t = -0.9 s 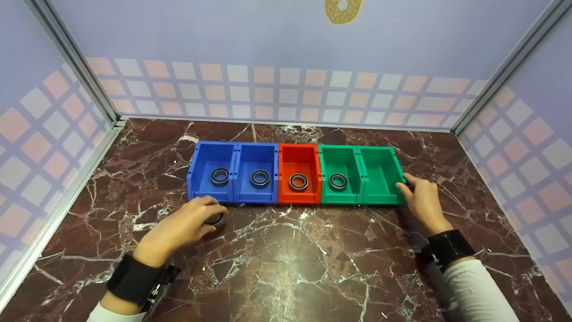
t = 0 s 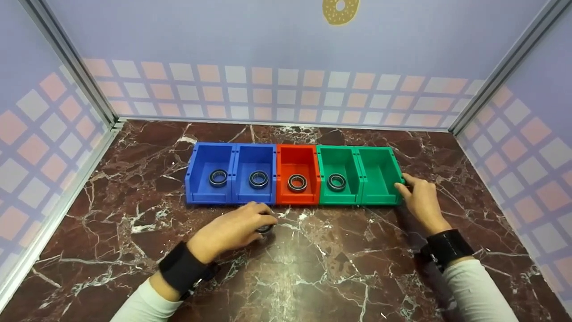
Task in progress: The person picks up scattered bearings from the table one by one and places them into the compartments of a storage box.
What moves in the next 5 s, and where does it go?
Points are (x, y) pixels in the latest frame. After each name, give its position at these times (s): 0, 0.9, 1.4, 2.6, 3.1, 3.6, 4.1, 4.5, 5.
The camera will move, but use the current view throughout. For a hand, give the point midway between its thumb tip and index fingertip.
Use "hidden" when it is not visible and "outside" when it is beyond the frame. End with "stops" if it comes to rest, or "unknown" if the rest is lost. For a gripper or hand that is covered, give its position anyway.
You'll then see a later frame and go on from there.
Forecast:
black and silver ring bearing: (264, 227) (310, 228) (331, 227) (371, 199) (376, 184) (385, 166) (387, 161) (385, 163) (383, 170)
left hand: (266, 228) (309, 229) (331, 227) (370, 203) (378, 187) (388, 170) (390, 164) (388, 166) (385, 172)

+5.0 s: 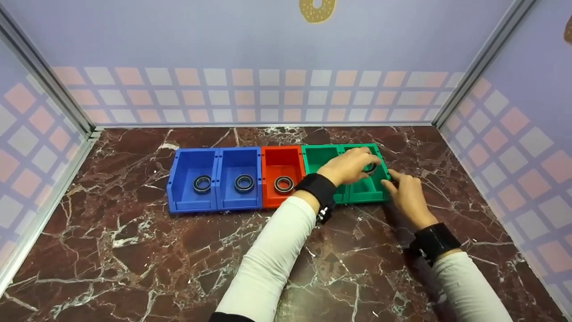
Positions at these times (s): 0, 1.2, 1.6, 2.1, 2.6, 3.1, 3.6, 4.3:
black and silver ring bearing: (368, 167) (370, 180) (369, 183) hidden hidden hidden hidden hidden
left hand: (371, 169) (369, 178) (367, 181) stops

